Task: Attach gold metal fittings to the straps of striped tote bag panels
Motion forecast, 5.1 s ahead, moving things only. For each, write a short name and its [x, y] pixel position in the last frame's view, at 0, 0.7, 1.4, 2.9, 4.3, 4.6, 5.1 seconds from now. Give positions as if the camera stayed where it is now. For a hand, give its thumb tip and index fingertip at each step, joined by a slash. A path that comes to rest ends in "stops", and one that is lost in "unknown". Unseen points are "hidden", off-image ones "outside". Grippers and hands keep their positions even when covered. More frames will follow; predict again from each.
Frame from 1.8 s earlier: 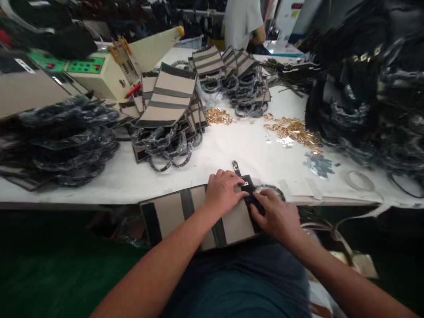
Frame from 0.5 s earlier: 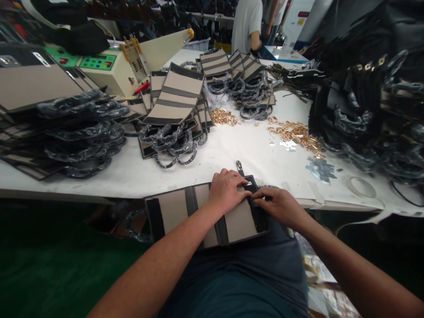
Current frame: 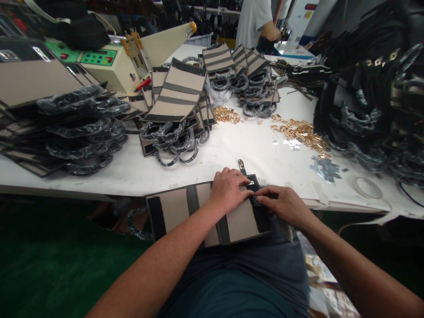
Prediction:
awl-like hand tool: hidden hidden hidden [271, 170] [254, 171] [256, 171] [258, 168]
left hand: [252, 193]/[249, 185] [252, 193]/[248, 184] [251, 192]/[249, 185] [248, 184]/[250, 180] [244, 182]/[232, 185] [242, 182]/[234, 185] [242, 182]/[236, 184]
right hand: [257, 198]/[254, 200] [256, 200]/[252, 202] [255, 200]/[252, 200] [280, 150]/[282, 166] [241, 163]/[250, 180] [253, 155]/[262, 175] [259, 155]/[266, 173]

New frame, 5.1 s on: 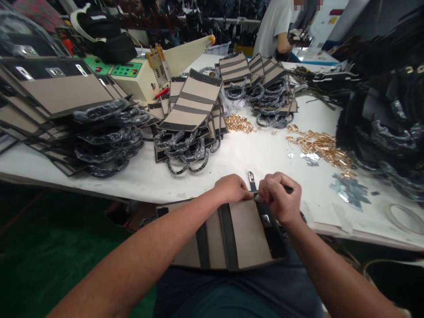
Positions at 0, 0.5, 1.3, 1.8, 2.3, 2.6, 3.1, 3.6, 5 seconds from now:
awl-like hand tool: [272, 191] [279, 194] [293, 211] [299, 222] [298, 219] [298, 219] [299, 215] [291, 210] [282, 224]
left hand: [252, 198]/[246, 200] [262, 286]/[270, 235] [259, 271]/[269, 231] [259, 270]/[269, 230] [259, 270]/[271, 232] [260, 270]/[270, 230] [258, 267]/[270, 227] [258, 269]/[270, 226] [255, 270]/[267, 231]
right hand: [273, 177]/[280, 196] [269, 178]/[276, 195] [291, 193]/[298, 214] [306, 203]/[312, 224] [299, 200]/[304, 220] [298, 199]/[303, 218] [305, 193]/[310, 212] [311, 188]/[309, 203] [278, 206]/[284, 227]

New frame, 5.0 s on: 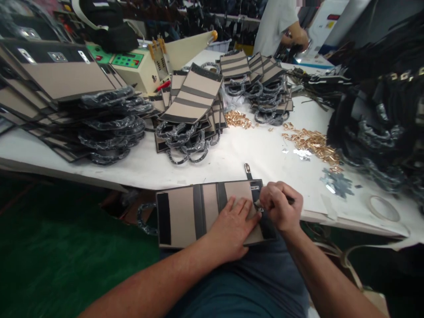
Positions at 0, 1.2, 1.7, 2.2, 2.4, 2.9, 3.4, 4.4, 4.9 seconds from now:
striped tote bag panel: [212, 215] outside [307, 274] [296, 258] [285, 243] [285, 223] [301, 227] [293, 233] [295, 230]
awl-like hand tool: [276, 201] hidden hidden [277, 200] [263, 184] [259, 169] [276, 195] [251, 188] [269, 197]

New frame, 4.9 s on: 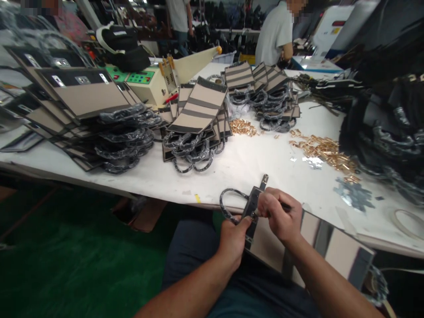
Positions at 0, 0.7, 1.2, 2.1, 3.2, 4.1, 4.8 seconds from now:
striped tote bag panel: [306, 243] [310, 244] [308, 241] [298, 232] [299, 237] [291, 242] [297, 242]
awl-like hand tool: [275, 208] [275, 200] [284, 206] [299, 216] hidden hidden hidden
small rectangular metal plate: hidden hidden hidden hidden [348, 191] [258, 190] [256, 188]
left hand: [255, 212]/[255, 218] [243, 223]/[238, 220] [257, 208]/[261, 190] [252, 200]/[260, 186] [253, 205]/[258, 187] [255, 208]/[256, 188] [256, 191]/[255, 185]
right hand: [268, 194]/[273, 215] [269, 196]/[264, 193] [270, 196]/[265, 197] [263, 204]/[259, 194] [353, 192]/[349, 195] [261, 191]/[261, 194] [264, 191]/[265, 193]

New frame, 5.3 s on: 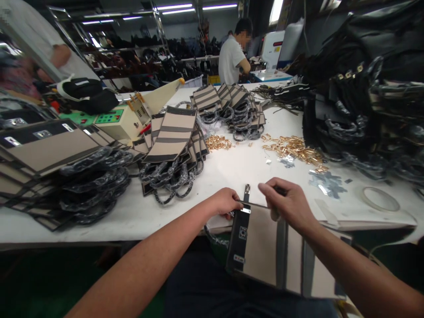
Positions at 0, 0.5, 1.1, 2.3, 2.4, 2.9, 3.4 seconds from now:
striped tote bag panel: [290, 254] [288, 247] [288, 258] [284, 253] [286, 251] [295, 259] outside
awl-like hand tool: [277, 201] [261, 203] [262, 206] [246, 205] [250, 204] [256, 243] outside
left hand: [243, 207]/[240, 206] [243, 207]/[240, 206] [242, 208]/[240, 209] [242, 206]/[240, 209] [242, 206]/[240, 209] [241, 209]/[240, 211] [230, 212]/[229, 213]
right hand: [257, 188]/[263, 198] [275, 182]/[273, 197] [262, 186]/[268, 206] [241, 194]/[250, 210] [242, 195]/[251, 211] [241, 250]/[241, 234] [389, 293]/[354, 254]

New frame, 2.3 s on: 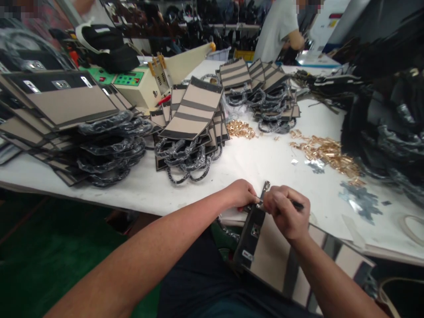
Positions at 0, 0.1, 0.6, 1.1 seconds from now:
striped tote bag panel: [305, 261] [307, 260] [318, 271] outside
awl-like hand tool: [282, 204] [285, 204] [275, 243] hidden
left hand: [261, 200]/[258, 203] [261, 200]/[258, 203] [260, 203]/[258, 204] [274, 212]/[263, 210]
right hand: [279, 190]/[284, 211] [279, 191]/[284, 212] [257, 245]/[259, 229] unknown

